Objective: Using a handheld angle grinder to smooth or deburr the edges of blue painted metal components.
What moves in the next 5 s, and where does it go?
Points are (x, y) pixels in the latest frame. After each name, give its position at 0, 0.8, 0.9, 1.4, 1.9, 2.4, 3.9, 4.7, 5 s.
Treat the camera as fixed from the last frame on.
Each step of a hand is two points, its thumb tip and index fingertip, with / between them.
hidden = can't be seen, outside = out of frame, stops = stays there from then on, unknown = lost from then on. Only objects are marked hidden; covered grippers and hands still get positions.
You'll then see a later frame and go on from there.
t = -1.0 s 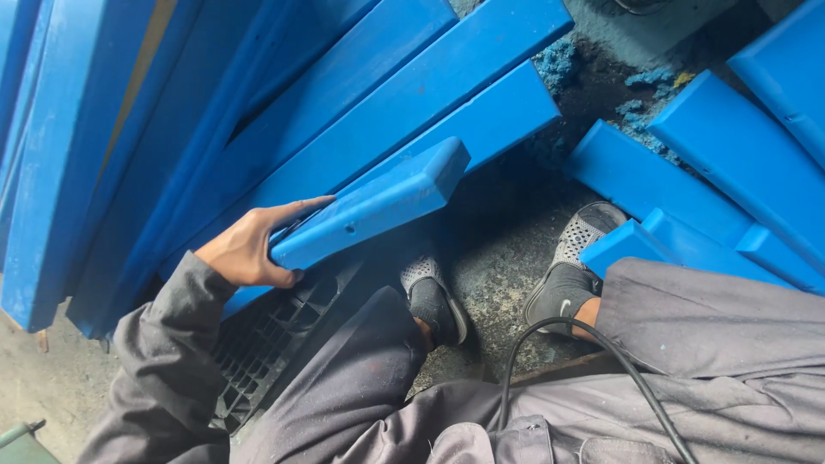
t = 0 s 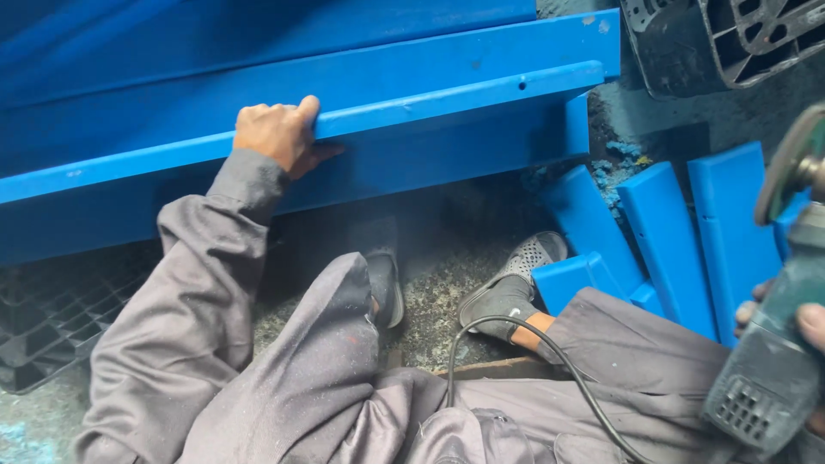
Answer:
angle grinder: hidden (436, 155) (394, 153) (543, 136) (623, 148) (372, 138) (764, 177) (376, 131) (344, 132)
long blue plank with holes: (297, 155) (239, 152) (239, 153) (262, 138) (267, 136) (264, 137) (398, 96) (420, 89) (420, 83)
left hand: (339, 153)/(302, 129) (287, 149)/(254, 126) (288, 147)/(255, 125) (294, 143)/(252, 126) (288, 146)/(243, 130) (299, 143)/(259, 120) (332, 134)/(314, 100) (228, 157)/(186, 150) (234, 156)/(189, 146)

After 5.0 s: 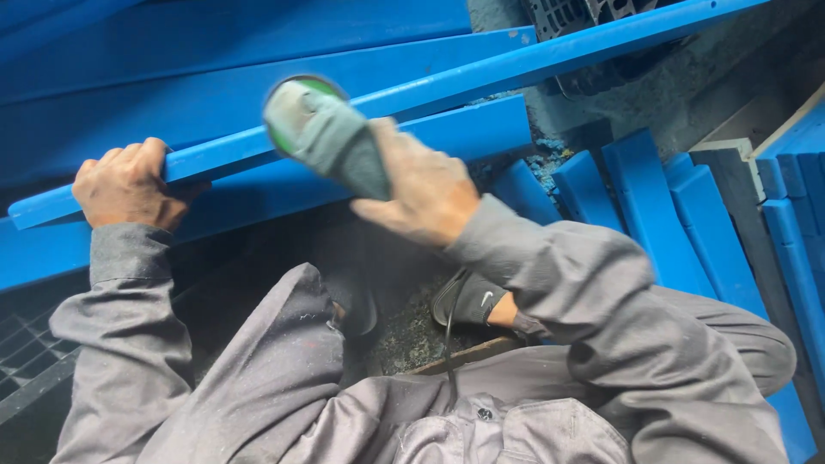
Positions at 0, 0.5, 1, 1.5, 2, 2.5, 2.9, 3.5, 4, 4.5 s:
angle grinder: (342, 148) (709, 114) (641, 126) (613, 128) (307, 182) (350, 172) (595, 157) (757, 291) (816, 265) (720, 260)
long blue plank with holes: (393, 103) (374, 126) (518, 96) (510, 82) (444, 108) (441, 110) (485, 100) (569, 48) (592, 28) outside
left hand: (208, 187)/(161, 179) (203, 197)/(151, 190) (255, 161)/(239, 140) (260, 166)/(219, 143) (256, 172)/(220, 151) (261, 177)/(222, 153) (254, 179)/(217, 157) (361, 114)/(350, 51) (628, 47)/(636, 4) outside
right hand: (360, 206)/(381, 123) (679, 126)/(736, 110) (614, 138)/(670, 103) (584, 144)/(637, 113) (312, 229)/(322, 153) (350, 219)/(368, 144) (572, 179)/(618, 148) (772, 255)/(771, 264) outside/(784, 240) (732, 246)/(721, 242)

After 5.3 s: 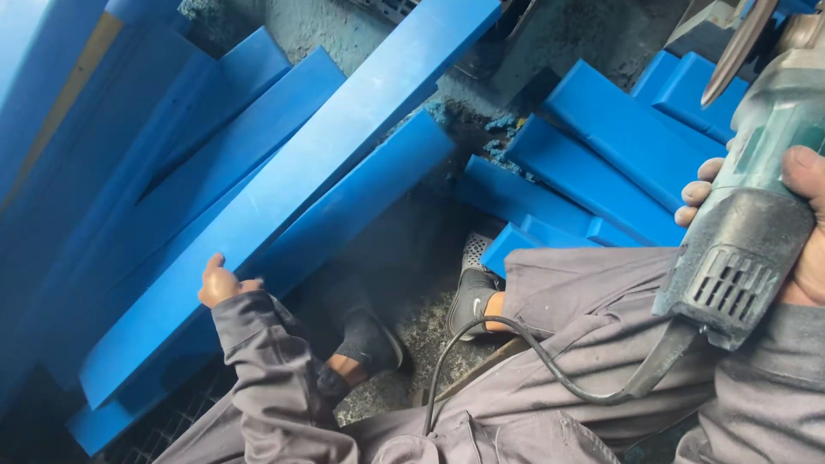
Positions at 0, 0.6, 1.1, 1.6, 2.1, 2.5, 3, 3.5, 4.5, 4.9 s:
angle grinder: (761, 187) (743, 197) (712, 231) (691, 254) (593, 225) (534, 214) (533, 216) (581, 202) (653, 248) (366, 302)
long blue plank with holes: (303, 180) (300, 179) (297, 216) (275, 242) (286, 245) (278, 252) (277, 253) (299, 248) (249, 310) (209, 353)
left hand: (228, 258)/(200, 261) (356, 154)/(325, 93) (281, 254)/(268, 209) (258, 299)/(216, 287) (266, 300)/(228, 288) (262, 304)/(223, 294) (262, 309)/(222, 298) (278, 295)/(241, 281) (247, 316)/(226, 299) (216, 367)/(186, 357)
right hand: (794, 154)/(713, 168) (770, 165)/(701, 177) unknown

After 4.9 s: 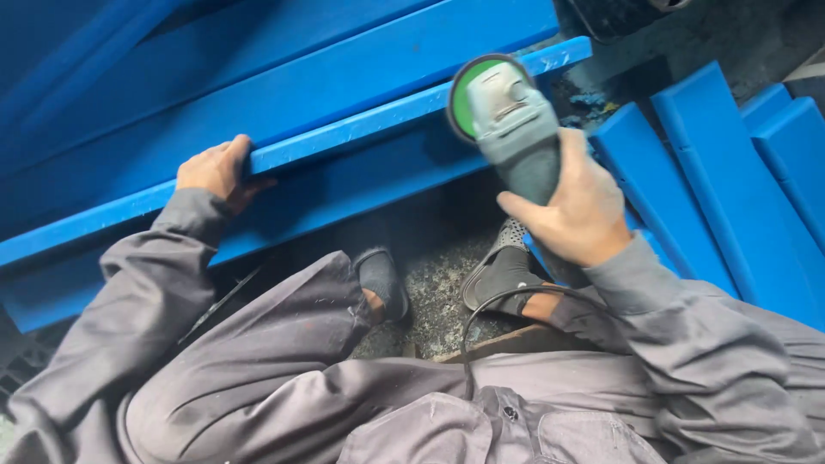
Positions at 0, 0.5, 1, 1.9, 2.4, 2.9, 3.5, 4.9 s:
angle grinder: (526, 155) (448, 135) (625, 128) (653, 126) (412, 147) (647, 101) (641, 95) (734, 185)
long blue plank with holes: (271, 168) (279, 171) (284, 172) (285, 179) (274, 179) (295, 172) (287, 174) (290, 111)
left hand: (273, 184)/(246, 160) (281, 177)/(254, 163) (283, 177)/(254, 168) (285, 182)/(255, 174) (274, 180)/(243, 172) (283, 181)/(252, 176) (281, 180)/(250, 175) (292, 131)/(255, 126)
right hand: (505, 198)/(553, 140) (446, 184)/(484, 125) (588, 150)/(649, 121) (615, 137)/(678, 116) (417, 195)/(450, 129) (607, 126)/(674, 97) (602, 122)/(671, 90) (705, 194)/(741, 165)

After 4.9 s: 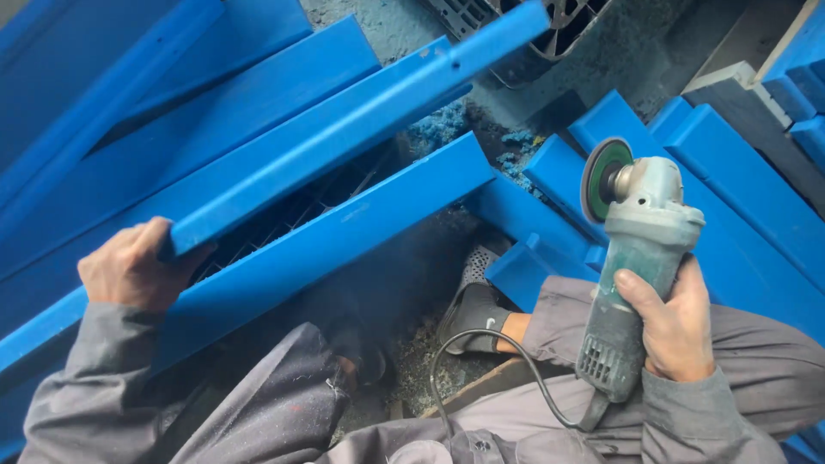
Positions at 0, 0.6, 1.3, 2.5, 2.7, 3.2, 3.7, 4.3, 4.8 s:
angle grinder: (638, 264) (599, 146) (295, 234) (251, 248) (134, 319) (504, 109) (605, 95) (452, 161) (206, 340)
long blue plank with holes: (213, 226) (260, 180) (268, 198) (251, 207) (235, 214) (279, 179) (328, 153) (334, 171) (289, 213)
left hand: (217, 246)/(172, 249) (201, 252)/(160, 239) (152, 304)/(106, 311) (146, 304)/(100, 313) (144, 310)/(95, 316) (147, 297)/(96, 312) (185, 305)/(161, 298) (203, 345)/(176, 332) (210, 317)/(181, 313)
right hand: (619, 277)/(639, 243) (566, 168)/(615, 112) (299, 271)/(305, 202) (269, 290)/(271, 223) (179, 346)/(147, 278) (484, 143)/(525, 83) (579, 105)/(619, 61) (441, 188)/(474, 142) (236, 376)/(214, 311)

